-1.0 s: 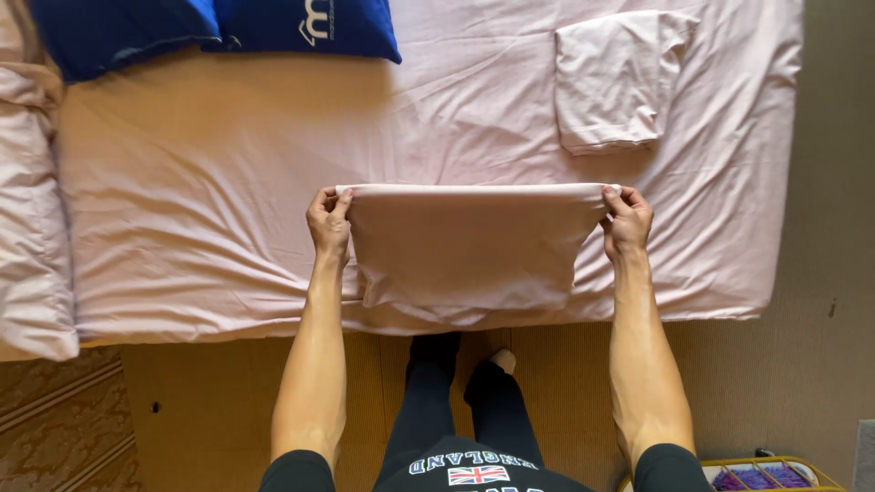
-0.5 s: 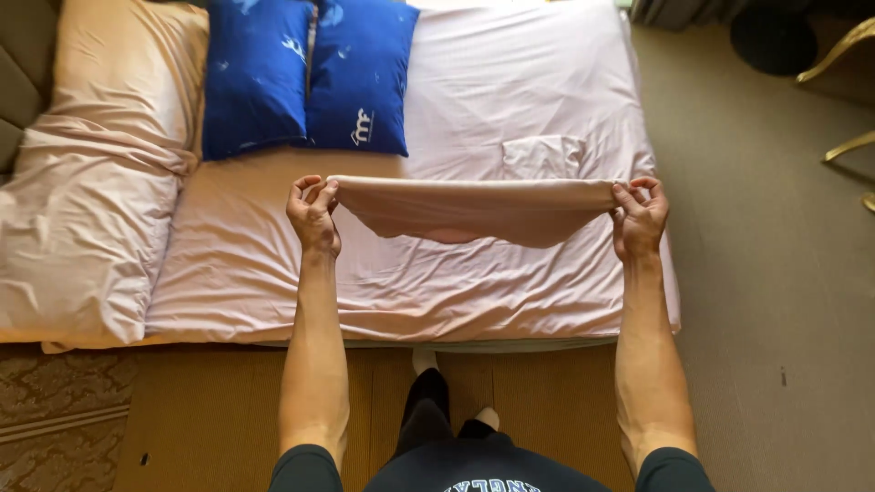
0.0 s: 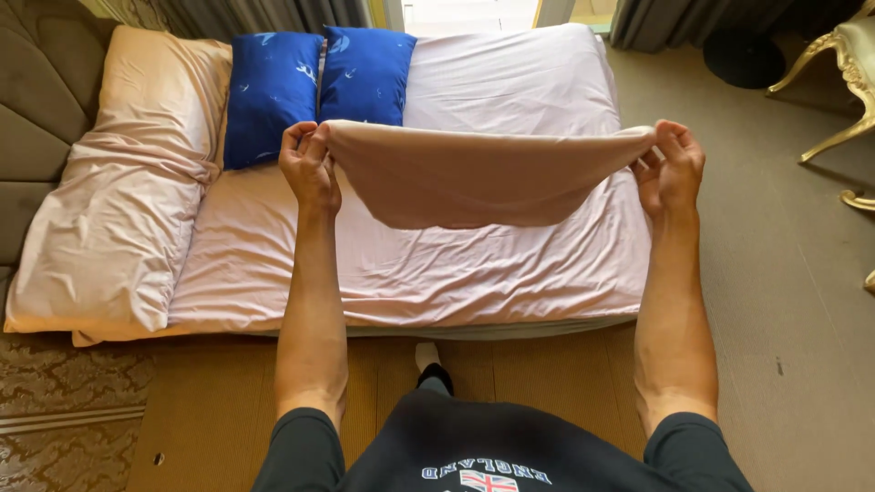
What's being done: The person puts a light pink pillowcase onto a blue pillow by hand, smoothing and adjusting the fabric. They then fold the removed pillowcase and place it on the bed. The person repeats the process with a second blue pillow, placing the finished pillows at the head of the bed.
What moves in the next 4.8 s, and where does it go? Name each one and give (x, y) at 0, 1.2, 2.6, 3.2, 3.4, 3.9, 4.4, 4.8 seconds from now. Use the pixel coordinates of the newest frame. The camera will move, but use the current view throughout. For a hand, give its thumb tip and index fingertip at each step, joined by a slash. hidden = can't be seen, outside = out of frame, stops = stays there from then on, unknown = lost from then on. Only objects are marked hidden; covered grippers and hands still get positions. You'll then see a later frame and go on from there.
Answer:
light pink pillowcase: (479, 175) (485, 158) (477, 184) (453, 125) (447, 131) (449, 270) (445, 230) (446, 237)
left hand: (324, 124)/(309, 119) (373, 105)/(378, 93) (417, 172)/(421, 167) (407, 118)/(406, 113) (405, 171)/(409, 160) (416, 346)/(424, 340) (405, 231)/(408, 225) (420, 243)/(402, 250)
right hand: (662, 126)/(664, 124) (615, 101)/(616, 104) (542, 163)/(546, 151) (514, 106)/(510, 103) (519, 166)/(517, 169) (498, 331)/(496, 335) (483, 219)/(482, 220) (471, 233)/(487, 229)

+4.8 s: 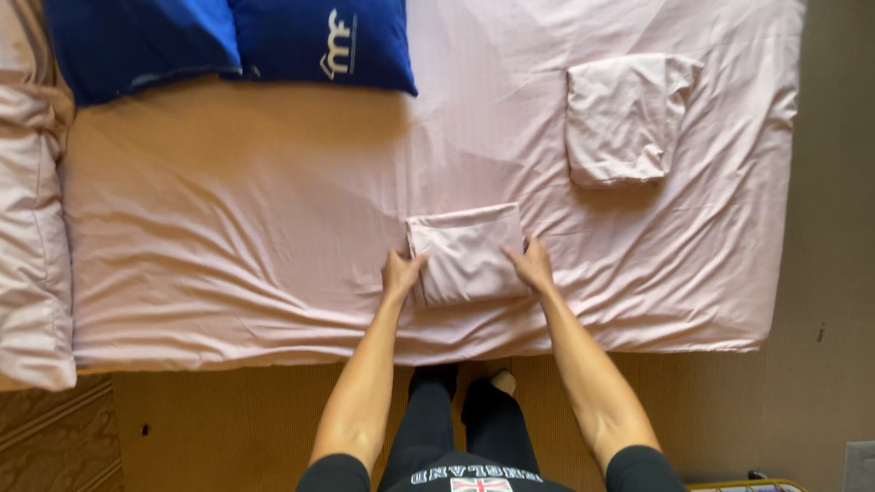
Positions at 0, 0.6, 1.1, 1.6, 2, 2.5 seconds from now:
light pink pillowcase: (468, 254) (547, 234) (711, 105) (638, 170) stops
left hand: (429, 253)/(402, 251) (503, 242)/(488, 235) (639, 114)/(597, 94) (491, 231)/(458, 224) (414, 301)/(384, 293) (321, 396)/(301, 377)
right hand: (501, 246)/(523, 234) (588, 238)/(596, 234) (747, 111)/(765, 98) (607, 234)/(622, 217) (536, 249)/(545, 218) (441, 305)/(445, 272)

